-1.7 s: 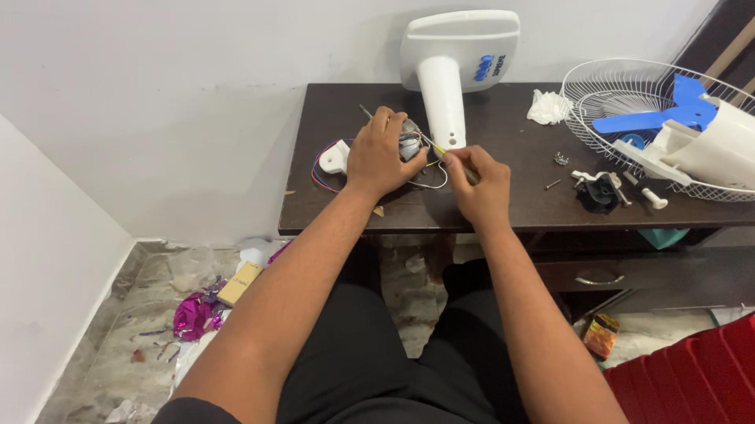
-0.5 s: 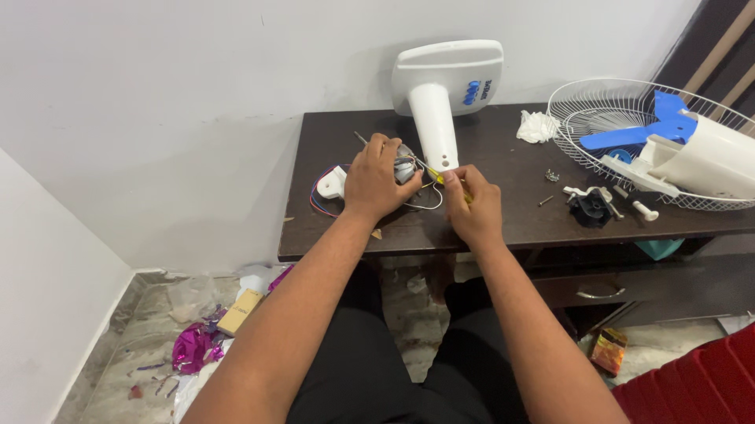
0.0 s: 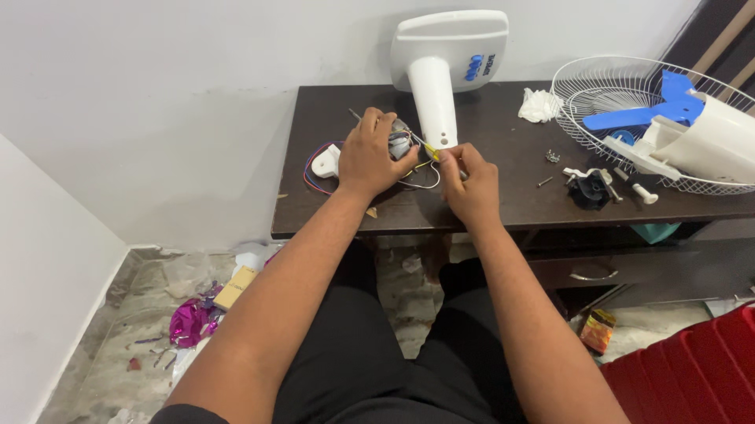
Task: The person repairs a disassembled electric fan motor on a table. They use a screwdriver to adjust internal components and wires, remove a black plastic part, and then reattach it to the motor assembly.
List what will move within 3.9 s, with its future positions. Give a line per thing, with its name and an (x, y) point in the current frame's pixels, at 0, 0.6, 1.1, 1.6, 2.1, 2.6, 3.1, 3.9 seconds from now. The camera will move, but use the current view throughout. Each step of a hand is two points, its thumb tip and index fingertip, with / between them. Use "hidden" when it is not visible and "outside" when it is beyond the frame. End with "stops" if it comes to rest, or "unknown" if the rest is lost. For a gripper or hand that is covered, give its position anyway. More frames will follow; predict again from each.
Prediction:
yellow-handled screwdriver: (434, 154) (431, 164) (463, 141) (453, 153) (453, 149) (453, 149) (453, 149) hidden
left hand: (414, 150)/(393, 118) (413, 151)/(392, 118) (413, 147)/(392, 113) (411, 141)/(390, 107) (395, 137)/(393, 113) (395, 144)/(392, 105) (395, 144)/(395, 120) (414, 156)/(399, 119)
right hand: (439, 154)/(440, 155) (430, 171)/(433, 157) (455, 150)/(455, 136) (439, 156)/(456, 145) (414, 135)/(418, 140) (415, 138)/(420, 142) (416, 140)/(420, 141) (450, 147)/(459, 136)

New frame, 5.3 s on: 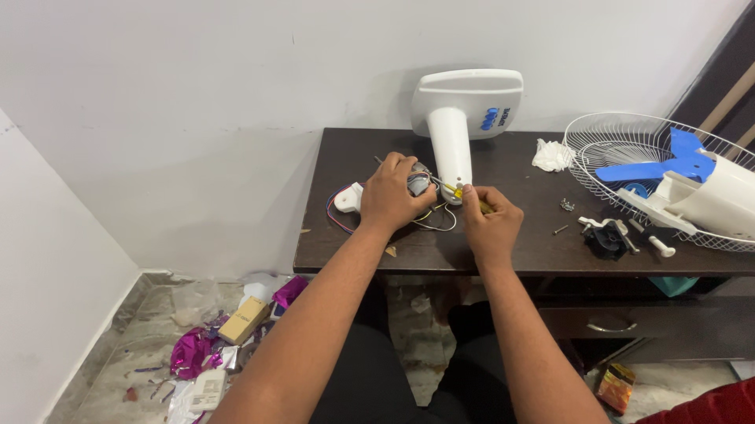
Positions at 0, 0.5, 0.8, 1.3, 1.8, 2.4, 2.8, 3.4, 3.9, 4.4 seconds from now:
yellow-handled screwdriver: (458, 193) (459, 192) (459, 191) (454, 194) (452, 196) (451, 198) (455, 198) (452, 194) (454, 193) (486, 193)
right hand: (468, 185)/(466, 192) (469, 185)/(465, 192) (467, 184)/(464, 190) (459, 187)/(461, 192) (456, 192)/(457, 193) (453, 196)/(454, 189) (459, 196)/(458, 192) (459, 191)/(459, 193) (454, 194)/(457, 187) (479, 193)/(479, 186)

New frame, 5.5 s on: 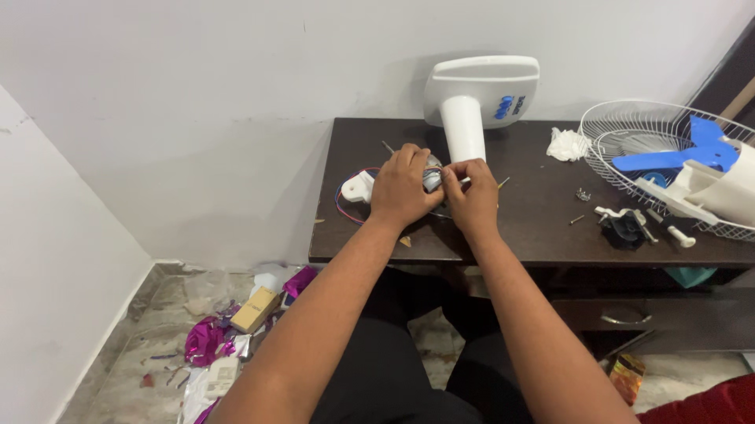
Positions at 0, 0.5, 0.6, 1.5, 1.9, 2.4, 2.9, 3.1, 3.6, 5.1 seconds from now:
right hand: (444, 170)/(449, 171) (447, 169)/(450, 169) (448, 169)/(451, 168) (446, 172)/(450, 169) (447, 173)/(452, 171) (448, 172)/(453, 170) (447, 173)/(452, 172) (446, 172)/(450, 170) (447, 171)/(452, 174) (508, 193)/(512, 198)

